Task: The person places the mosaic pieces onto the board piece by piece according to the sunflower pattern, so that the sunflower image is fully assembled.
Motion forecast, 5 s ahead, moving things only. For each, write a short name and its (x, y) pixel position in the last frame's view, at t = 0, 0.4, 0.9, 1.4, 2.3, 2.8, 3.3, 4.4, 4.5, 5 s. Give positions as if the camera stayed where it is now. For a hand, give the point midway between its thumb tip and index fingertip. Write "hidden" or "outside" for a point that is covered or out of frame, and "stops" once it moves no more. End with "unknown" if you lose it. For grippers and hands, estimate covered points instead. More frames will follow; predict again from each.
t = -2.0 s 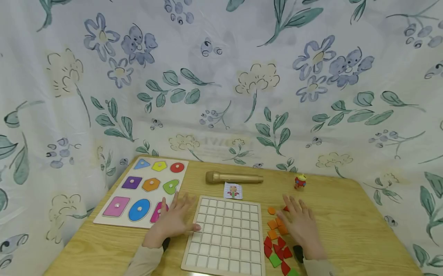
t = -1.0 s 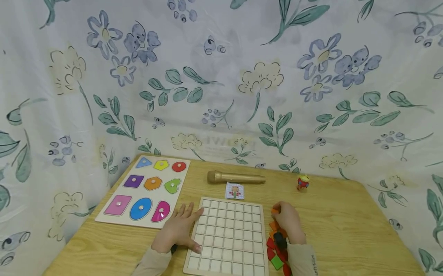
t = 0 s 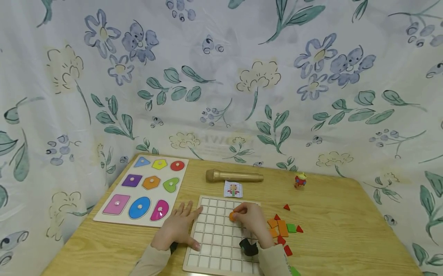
orange square mosaic piece: (273, 224) (273, 224) (273, 224) (273, 223) (273, 220) (270, 212) (237, 209) (229, 212) stops
right hand: (229, 214) (224, 219) (221, 219) (239, 211) (270, 221) (268, 212) (237, 208) (228, 209) (233, 205) (279, 201)

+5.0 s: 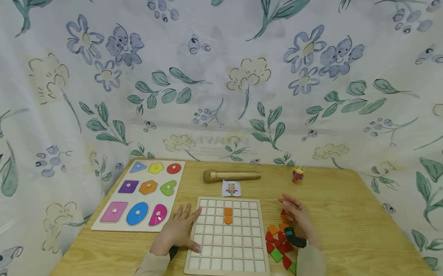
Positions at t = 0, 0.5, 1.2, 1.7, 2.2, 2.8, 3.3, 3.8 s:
orange square mosaic piece: (284, 219) (284, 219) (278, 217) (277, 216) (277, 215) (260, 210) (242, 217) (236, 221)
right hand: (276, 199) (282, 217) (276, 214) (274, 217) (276, 214) (257, 210) (238, 215) (233, 220)

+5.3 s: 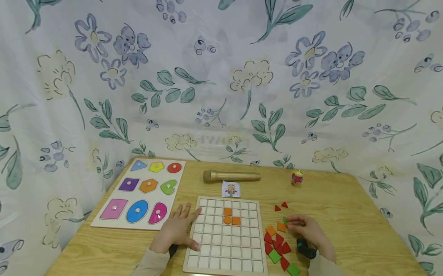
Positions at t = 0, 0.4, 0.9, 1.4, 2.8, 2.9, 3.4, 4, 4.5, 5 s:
orange square mosaic piece: (282, 227) (281, 226) (280, 219) (255, 209) (218, 220) stops
orange square mosaic piece: (271, 231) (271, 231) (271, 231) (271, 231) (271, 231) (271, 231) (271, 231) (271, 231) (273, 226) (263, 217)
right hand: (282, 223) (277, 225) (278, 220) (254, 210) (228, 211) (234, 209) (262, 210) (264, 225) (265, 225) (256, 215)

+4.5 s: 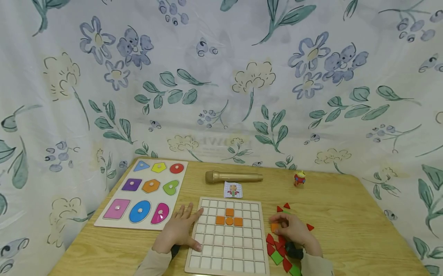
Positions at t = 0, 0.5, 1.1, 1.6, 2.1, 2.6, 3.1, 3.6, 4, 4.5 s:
orange square mosaic piece: (275, 228) (265, 218) (232, 226) (228, 230) stops
green square mosaic piece: (286, 215) (286, 215) (286, 215) (286, 215) (286, 215) (286, 215) (286, 215) (289, 215) (285, 211) (247, 222)
right hand: (267, 226) (259, 216) (227, 223) (222, 228) (227, 221) (276, 204) (285, 212) (284, 215) (283, 212) (246, 220)

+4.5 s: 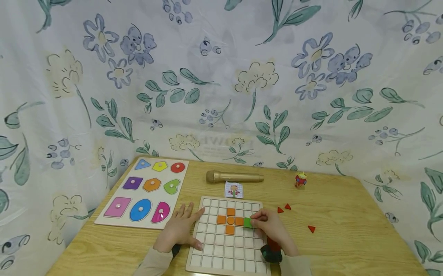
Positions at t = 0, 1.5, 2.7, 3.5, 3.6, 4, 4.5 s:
green square mosaic piece: (248, 223) (230, 240) stops
green square mosaic piece: (297, 272) (297, 272) (296, 272) (260, 248) (250, 251) (229, 251) (229, 252)
right hand: (247, 220) (237, 232) (289, 268) (257, 245) (246, 246) (225, 249) (232, 244)

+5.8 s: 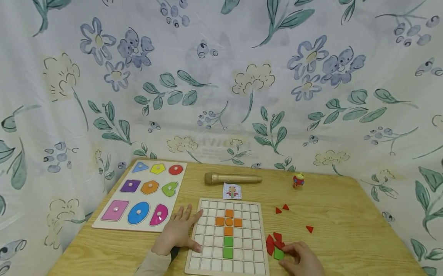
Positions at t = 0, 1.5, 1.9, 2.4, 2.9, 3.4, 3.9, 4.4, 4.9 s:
green square mosaic piece: (278, 254) (239, 257) (228, 263) stops
right hand: (275, 257) (236, 256) (224, 264) (232, 251) (270, 228) (270, 231) stops

